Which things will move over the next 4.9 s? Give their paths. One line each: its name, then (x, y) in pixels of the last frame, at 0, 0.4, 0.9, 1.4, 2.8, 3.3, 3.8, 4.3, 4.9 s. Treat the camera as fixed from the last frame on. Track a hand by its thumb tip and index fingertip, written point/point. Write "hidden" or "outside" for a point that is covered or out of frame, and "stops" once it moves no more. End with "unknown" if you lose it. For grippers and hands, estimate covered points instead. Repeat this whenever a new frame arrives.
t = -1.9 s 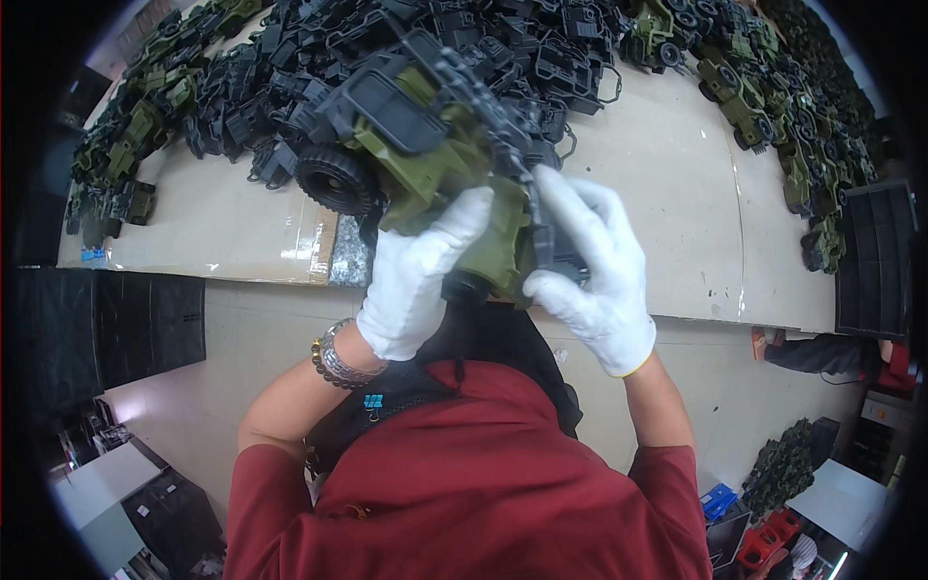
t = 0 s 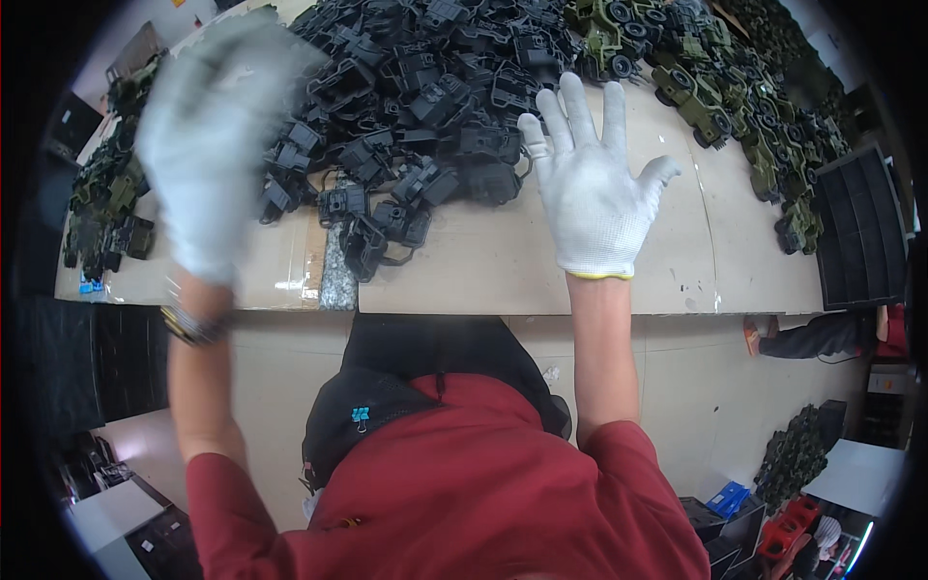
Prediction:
green toy jeep: (606, 39) (606, 39) (606, 39) (606, 39) (604, 32) (550, 154) (496, 290) (437, 241) (421, 190)
black plastic seat part: hidden hidden hidden hidden hidden (600, 79) (587, 90) (628, 167) (562, 213)
left hand: (273, 74)/(268, 49) (557, 303)/(563, 237) (535, 303)/(563, 265) (552, 294)/(575, 269) (532, 332)/(554, 320) (431, 153)/(526, 214) (449, 323)/(517, 292) (416, 243)/(460, 204) (431, 180)/(440, 165)
right hand: (687, 161)/(608, 82) (688, 175)/(596, 92) (676, 171)/(570, 94) (700, 171)/(627, 137) (586, 66)/(621, 65) (639, 219)/(624, 129) (588, 102)/(588, 70) (645, 162)/(634, 180) (542, 251)/(549, 166)

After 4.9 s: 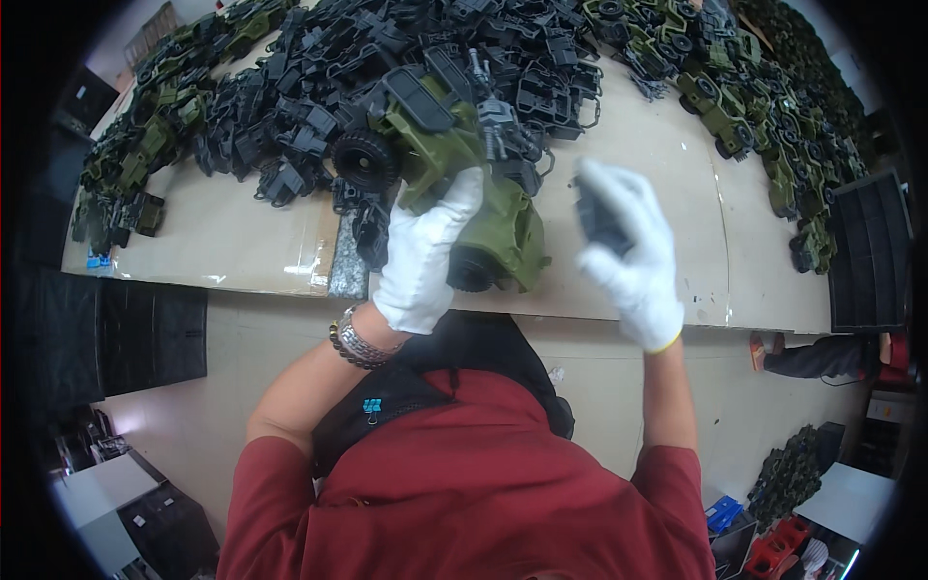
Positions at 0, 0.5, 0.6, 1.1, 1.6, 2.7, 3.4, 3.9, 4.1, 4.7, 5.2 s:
green toy jeep: (452, 181) (444, 179) (446, 182) (421, 182) (375, 150) hidden hidden hidden hidden hidden hidden
black plastic seat part: (597, 217) (521, 261) (521, 264) (538, 194) hidden hidden hidden hidden hidden hidden hidden
green toy jeep: hidden hidden hidden hidden hidden outside (515, 270) (434, 237) (430, 227) (440, 172) (443, 174)
black plastic seat part: hidden hidden hidden hidden hidden hidden hidden (634, 73) (643, 168) (615, 187) (536, 226)
left hand: (465, 172)/(474, 157) (486, 220)/(479, 189) (491, 235)/(485, 198) (408, 149)/(437, 137) (338, 159)/(419, 135) (388, 117)/(380, 79) (489, 315)/(545, 261) (416, 254)/(456, 221) (409, 237)/(453, 211) (448, 170)/(458, 144) (464, 187)/(460, 155)
right hand: (571, 254)/(583, 169) (510, 306)/(519, 207) (510, 308)/(520, 208) (491, 345)/(547, 146) (385, 266)/(423, 105) (669, 39)/(689, 15) (620, 198)/(546, 136) (639, 74)/(634, 70) (665, 154)/(649, 166) (594, 204)/(602, 153) (513, 258)/(532, 180)

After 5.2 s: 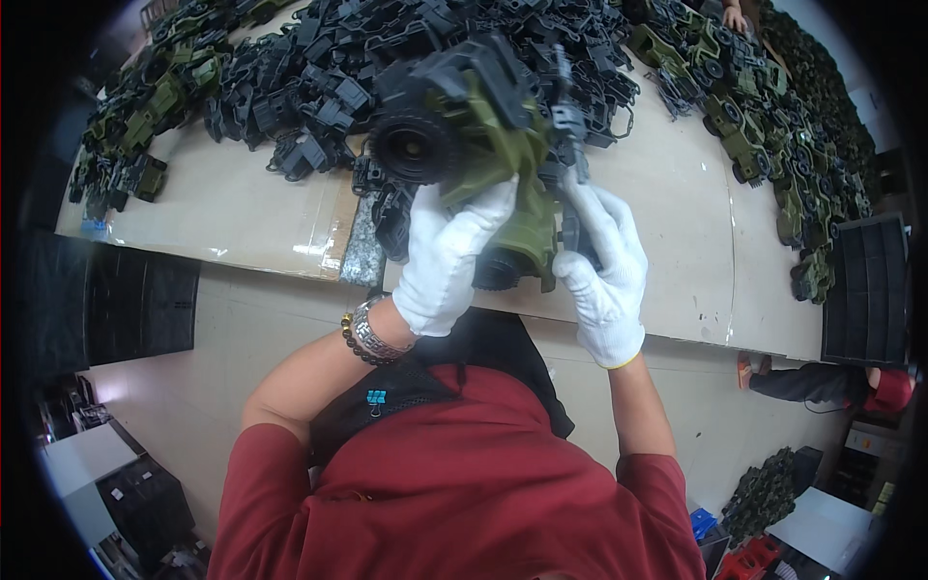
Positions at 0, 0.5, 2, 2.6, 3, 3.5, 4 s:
green toy jeep: (481, 167) (478, 166) (612, 220) (534, 125) (542, 179) (546, 154) (227, 9)
black plastic seat part: (571, 232) (581, 225) hidden (633, 212) (632, 202) (657, 162) hidden
green toy jeep: hidden hidden hidden hidden (715, 46) (715, 46) (659, 69)
left hand: (505, 183)/(500, 149) (508, 196)/(491, 146) (654, 237)/(679, 202) (554, 98)/(560, 101) (506, 124)/(575, 143) (503, 124)/(541, 149) outside/(205, 7)
right hand: (548, 262)/(569, 184) (573, 262)/(582, 179) (553, 289)/(571, 237) (538, 283)/(691, 174) (486, 306)/(684, 173) (658, 253)/(668, 128) (669, 117)/(681, 108)

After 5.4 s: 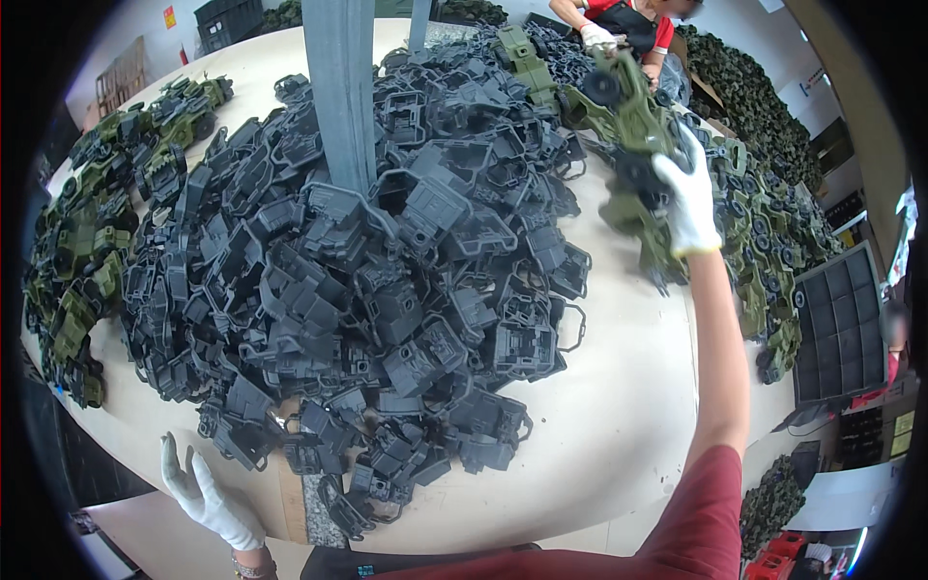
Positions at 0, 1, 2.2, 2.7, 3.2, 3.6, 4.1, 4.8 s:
green toy jeep: (635, 119) (628, 280) stops
green toy jeep: (528, 65) (528, 62) (389, 567) (369, 532) (388, 524) (393, 525) (409, 516) (381, 508)
black plastic seat part: hidden hidden hidden hidden (610, 393) (584, 431) (592, 463) (546, 532)
black plastic seat part: hidden hidden hidden hidden (622, 363) (621, 388) stops
black plastic seat part: hidden hidden hidden hidden (577, 379) (547, 415) stops
left hand: (192, 461)/(166, 440) (202, 467)/(177, 442) (328, 567)/(460, 545) (367, 566)/(391, 511) (387, 559)/(413, 512) (396, 563)/(419, 520) (414, 544)/(426, 499) (412, 540)/(408, 505)
right hand: (654, 158)/(672, 125) (548, 100)/(555, 96) (482, 525)/(468, 533) (561, 361)/(578, 352) (659, 386)/(631, 374) (613, 435)/(621, 410) (627, 438)/(607, 437) (513, 550)/(532, 506)

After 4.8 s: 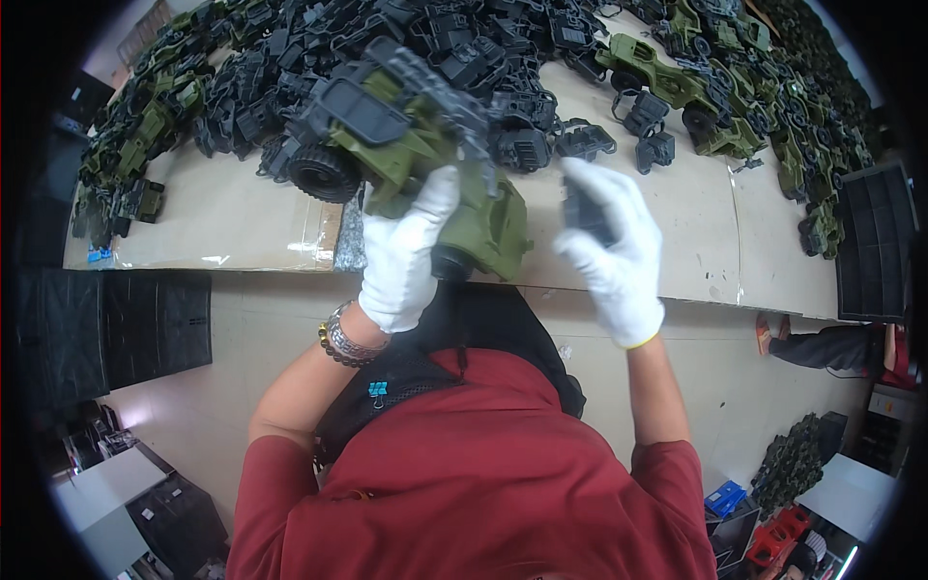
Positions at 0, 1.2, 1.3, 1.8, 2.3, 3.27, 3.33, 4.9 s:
green toy jeep: (657, 78) (657, 78) (657, 78) (657, 78) (669, 70) (476, 187) (467, 181) (423, 172)
green toy jeep: (420, 167) (376, 174) (362, 177) (178, 81) hidden hidden hidden hidden
black plastic seat part: (586, 212) (472, 157) hidden hidden hidden hidden hidden hidden
black plastic seat part: (655, 149) (655, 149) (655, 149) (655, 149) (655, 149) (667, 159) (677, 166) (517, 130)
left hand: (445, 175)/(447, 155) (334, 158)/(412, 135) (347, 176)/(414, 149) (136, 71)/(167, 61) (415, 97)/(426, 89) (478, 177)/(513, 162) (476, 169)/(506, 159) (388, 152)/(464, 136)
right hand: (550, 239)/(569, 170) (389, 298)/(444, 145) (376, 269)/(434, 126) (662, 75)/(718, 39) (700, 85)/(713, 69) (645, 171)/(683, 128) (647, 184)/(683, 130) (461, 276)/(524, 127)

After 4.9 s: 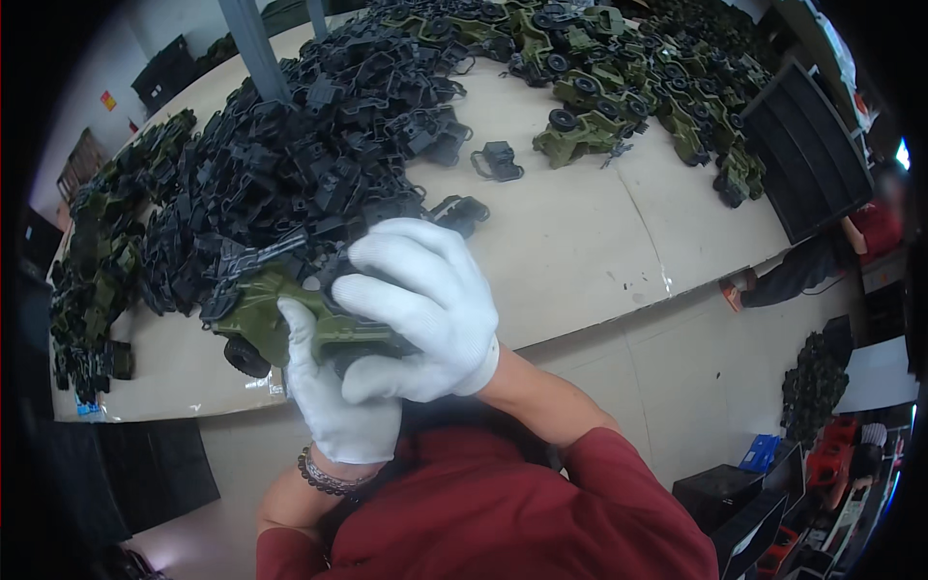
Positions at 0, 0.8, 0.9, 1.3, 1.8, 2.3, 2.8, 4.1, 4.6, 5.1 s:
green toy jeep: (583, 135) (586, 139) (588, 141) (586, 185) (437, 320) (344, 301) (322, 290) (304, 328) (262, 327) hidden
green toy jeep: (312, 316) (95, 232) hidden hidden hidden hidden hidden hidden hidden hidden
black plastic seat part: (497, 161) (497, 161) (497, 161) (497, 161) (497, 161) (505, 165) (517, 219) (362, 300) (312, 297) hidden
left hand: (278, 311)/(335, 271) (123, 216)/(132, 206) (184, 232)/(191, 220) (418, 276)/(421, 257) (424, 367)/(451, 338) (329, 344)/(365, 278) (351, 313)/(354, 274) (283, 307)/(340, 285) (225, 315)/(258, 296) (147, 236)/(152, 222)
right hand: (346, 403)/(347, 275) (605, 123)/(586, 116) (603, 121)/(589, 116) (608, 156)/(597, 153) (473, 149)/(433, 115) (533, 178)/(492, 157) (501, 253)/(503, 191) (326, 408)/(332, 294) (358, 404)/(328, 260) (609, 113)/(614, 88)

